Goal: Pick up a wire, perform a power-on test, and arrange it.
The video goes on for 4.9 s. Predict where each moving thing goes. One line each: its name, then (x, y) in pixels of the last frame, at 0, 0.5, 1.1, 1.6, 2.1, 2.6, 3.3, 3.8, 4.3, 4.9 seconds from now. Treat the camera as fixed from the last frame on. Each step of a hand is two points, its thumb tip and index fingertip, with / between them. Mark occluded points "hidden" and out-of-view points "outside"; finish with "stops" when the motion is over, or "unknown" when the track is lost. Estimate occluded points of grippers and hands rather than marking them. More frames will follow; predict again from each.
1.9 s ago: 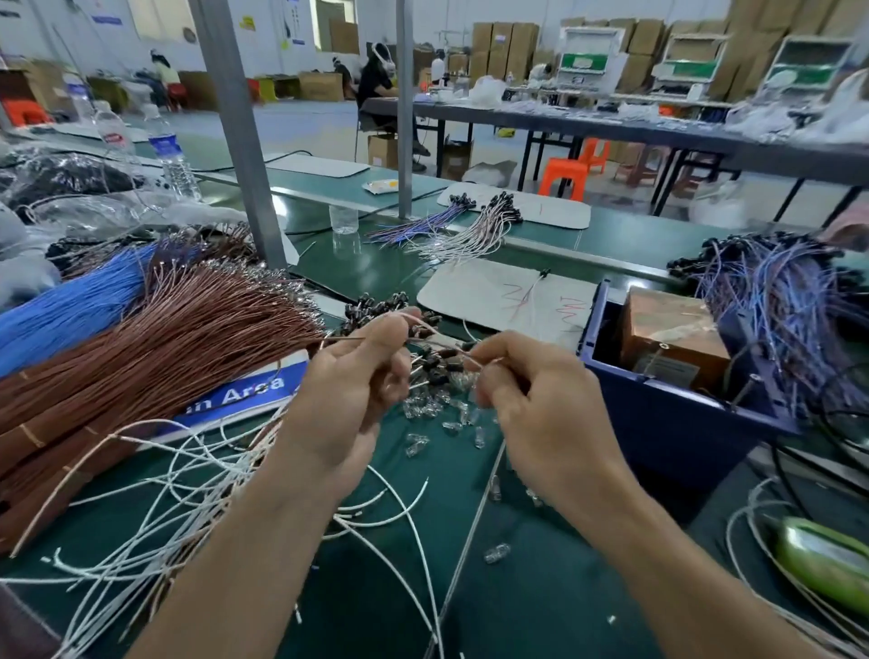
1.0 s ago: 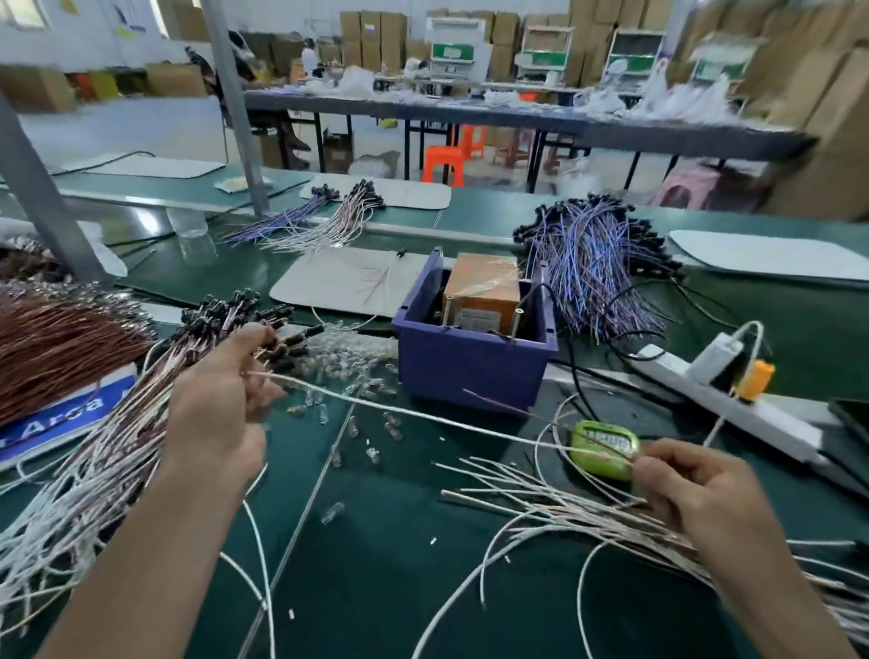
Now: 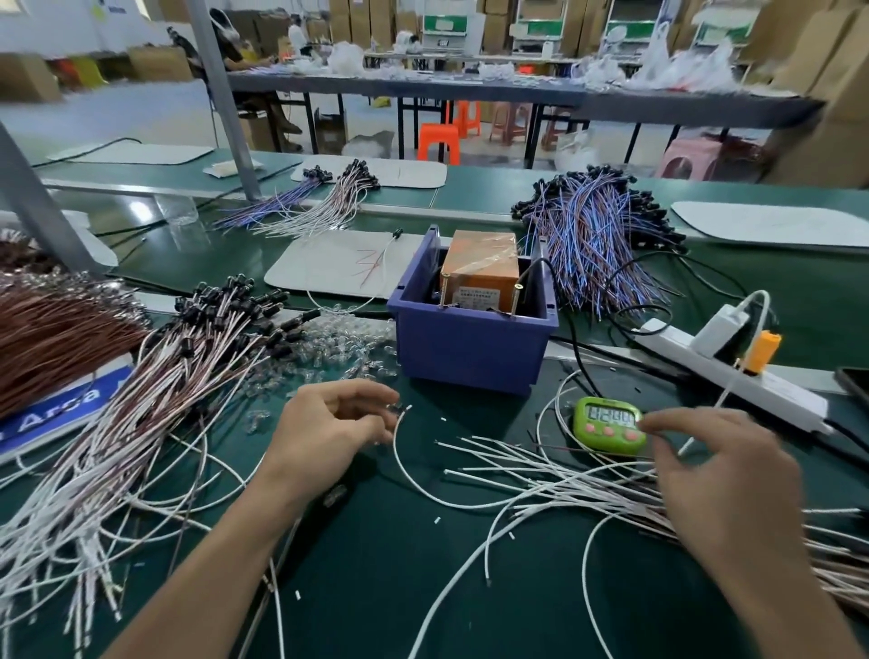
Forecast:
white and brown lead wire with black socket: (550, 486) (531, 490) (548, 486) (546, 513) (514, 520) (539, 567) (545, 557) (483, 553) (521, 388) (532, 414)
left hand: (377, 431)/(398, 400) (426, 434)/(402, 426) (413, 429)/(403, 426) (458, 405)/(449, 393) (498, 369)/(498, 374) (493, 381)/(488, 379) (486, 388)/(496, 366) (453, 344)/(465, 359) (395, 308)/(396, 320) (424, 297)/(421, 310)
right hand: (646, 452)/(633, 432) (564, 430)/(555, 430) (571, 402)/(566, 396) (584, 400)/(585, 405) (490, 388)/(507, 405) (493, 406)/(493, 406) (472, 377)/(476, 391) (435, 383)/(434, 409) (556, 292)/(528, 334) (565, 335)/(563, 342)

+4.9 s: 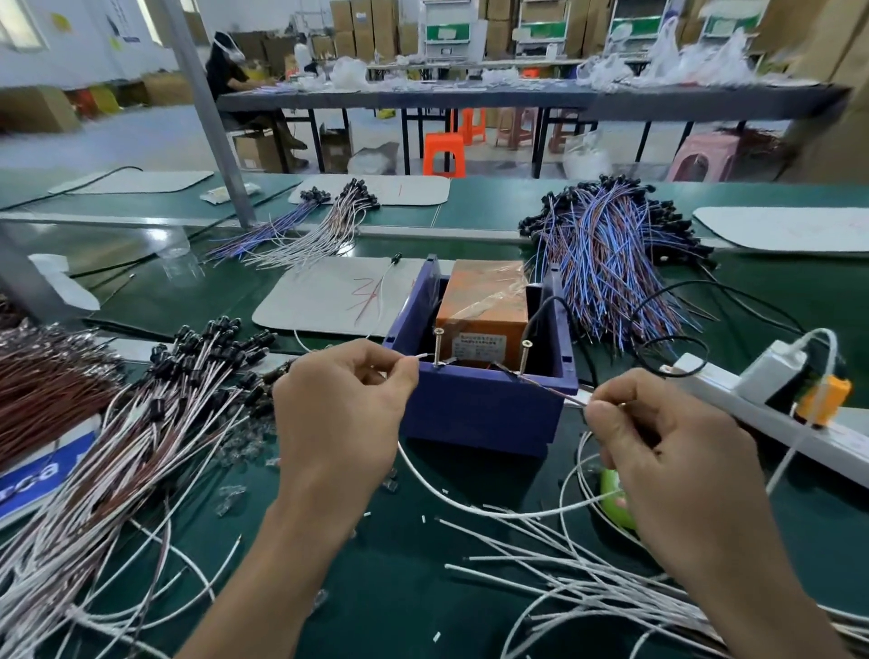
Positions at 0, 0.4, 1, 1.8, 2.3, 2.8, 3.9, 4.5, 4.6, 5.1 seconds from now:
white and brown lead wire with black socket: (550, 512) (552, 512) (553, 504) (554, 491) (642, 587) (815, 645) outside (851, 651) (851, 651) hidden
left hand: (416, 356)/(411, 375) (422, 356)/(418, 377) (420, 351)/(413, 373) (420, 352)/(414, 376) (410, 364)/(420, 384) (671, 571)/(624, 559) (698, 602)/(710, 600) (551, 528)/(568, 517) (469, 506)/(486, 488) (143, 489)/(152, 458)
right hand: (588, 410)/(585, 417) (580, 402)/(583, 420) (577, 389)/(576, 408) (561, 370)/(566, 386) (674, 515)/(686, 571) (833, 590)/(838, 644) outside (607, 548)/(550, 516) (524, 518)/(475, 493) (224, 486)/(154, 468)

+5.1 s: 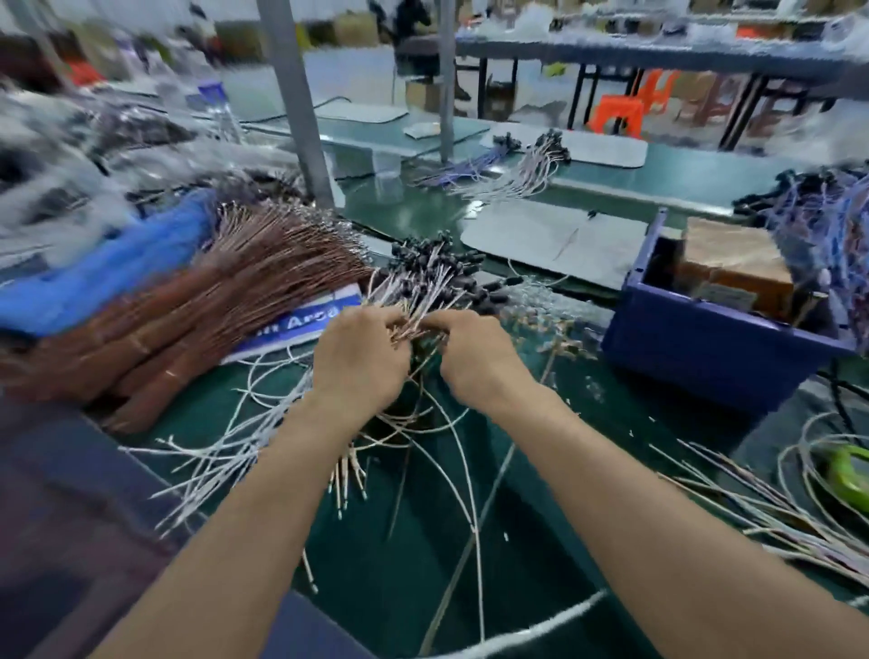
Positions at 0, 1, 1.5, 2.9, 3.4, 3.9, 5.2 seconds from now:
white and brown lead wire with black socket: (411, 323) (423, 245) (644, 298) outside (859, 430) outside (771, 510)
left hand: (404, 339)/(408, 319) (376, 299)/(367, 266) (562, 311)/(575, 293) (630, 379)/(644, 365) (610, 366)/(616, 372) (640, 374)/(646, 374) (585, 326)/(602, 341)
right hand: (461, 354)/(411, 327) (479, 240)/(460, 249) (714, 334)/(726, 334) outside outside outside outside/(858, 518)

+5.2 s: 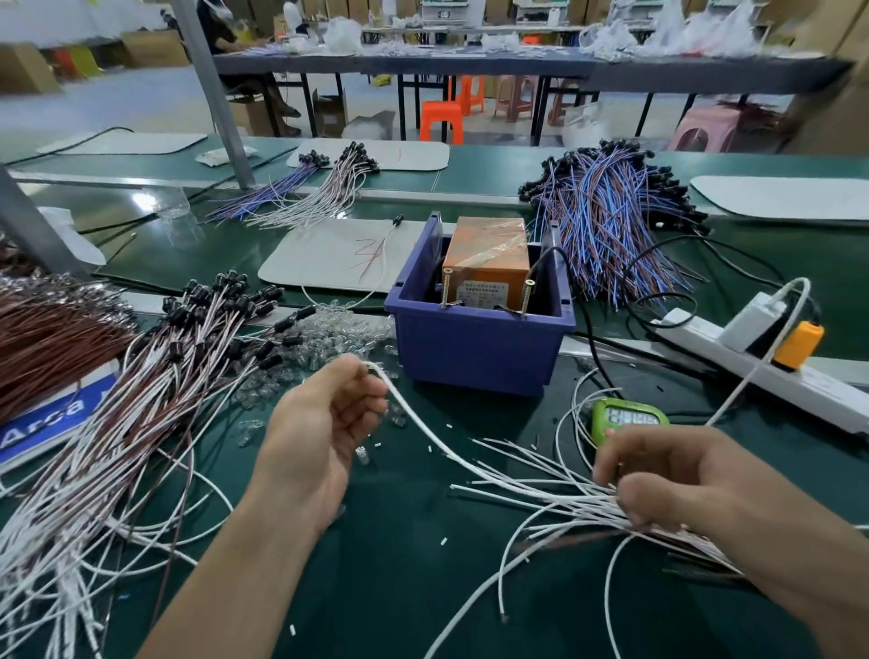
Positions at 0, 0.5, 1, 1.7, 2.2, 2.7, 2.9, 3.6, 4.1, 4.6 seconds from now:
white and brown lead wire with black socket: (543, 497) (532, 654) (521, 632) (547, 609) (558, 631) (528, 584) (523, 580) (574, 571) (585, 506) (601, 499)
left hand: (357, 358)/(369, 373) (426, 380)/(431, 385) (440, 392)/(450, 379) (410, 374)/(432, 384) (423, 392)/(443, 402) (444, 422)/(456, 400) (456, 406)/(459, 400) (399, 419)/(436, 438) (433, 383)/(454, 393) (437, 393)/(443, 394)
right hand: (613, 499)/(594, 489) (448, 415)/(436, 435) (445, 398)/(436, 416) (558, 538)/(563, 542) (595, 527)/(585, 538) (522, 416)/(525, 422) (531, 414)/(529, 423) (573, 340)/(578, 351) (568, 311)/(571, 323) (569, 308)/(581, 327)

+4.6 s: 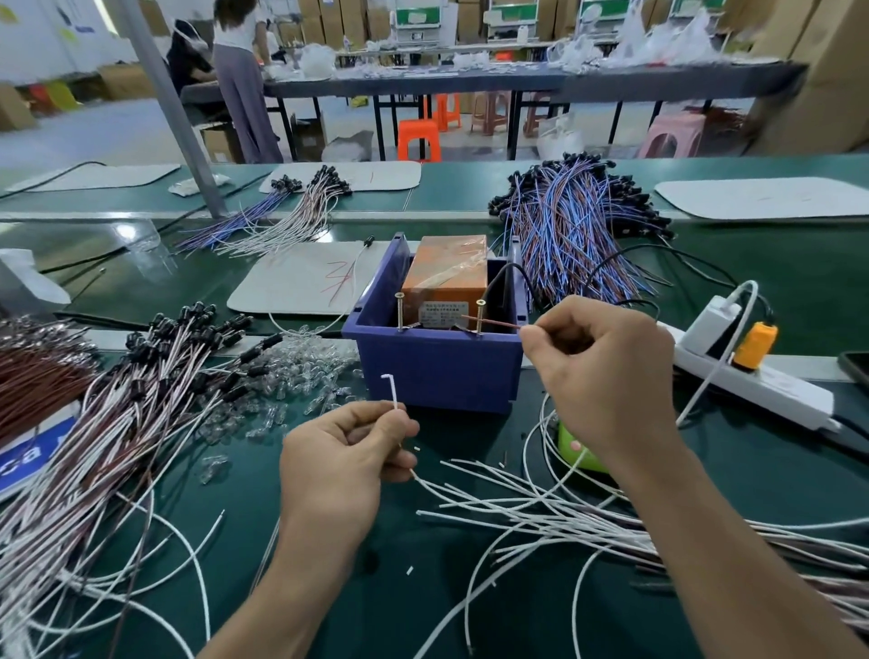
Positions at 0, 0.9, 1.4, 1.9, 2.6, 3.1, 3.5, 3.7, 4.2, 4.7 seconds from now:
white and brown lead wire with black socket: (550, 520) (519, 506) (521, 509) (536, 528) (674, 528) (675, 533) (656, 533) (656, 533) hidden hidden
left hand: (399, 417)/(404, 418) (398, 349)/(398, 371) (409, 343)/(407, 340) (409, 360)/(412, 373) (451, 416)/(461, 439) (535, 488)/(533, 452) (546, 505)/(551, 469) (505, 456)/(513, 427) (241, 449)/(263, 419) (165, 451)/(133, 443)
right hand: (522, 325)/(534, 344) (520, 322)/(533, 343) (520, 320)/(536, 341) (513, 343)/(529, 361) (736, 530)/(781, 576) (745, 543)/(706, 527) (671, 555)/(660, 480) (650, 539)/(646, 478) (268, 440)/(245, 446) (195, 415)/(152, 392)

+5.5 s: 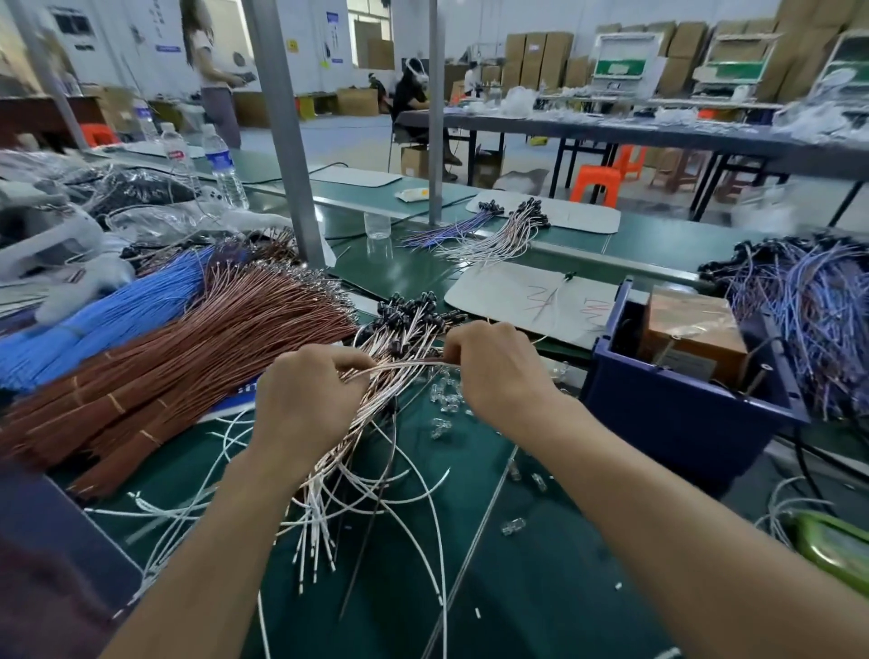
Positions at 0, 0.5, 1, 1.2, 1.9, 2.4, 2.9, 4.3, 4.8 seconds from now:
white and brown lead wire with black socket: (407, 363) (451, 338) (702, 450) (759, 487) (739, 560) (722, 646) (714, 637) outside outside
left hand: (370, 371)/(372, 362) (422, 360)/(428, 355) (448, 391)/(457, 384) (513, 388)/(519, 378) (663, 473)/(672, 452) (722, 486)/(736, 501) (697, 486)/(701, 497) (722, 489)/(719, 477) (686, 493)/(697, 453)
right hand: (485, 366)/(450, 365) (506, 330)/(476, 333) outside/(863, 498) outside (850, 585)/(832, 559) (723, 528)/(715, 475) (729, 513)/(727, 518) (677, 547)/(678, 575) (737, 525)/(731, 521)

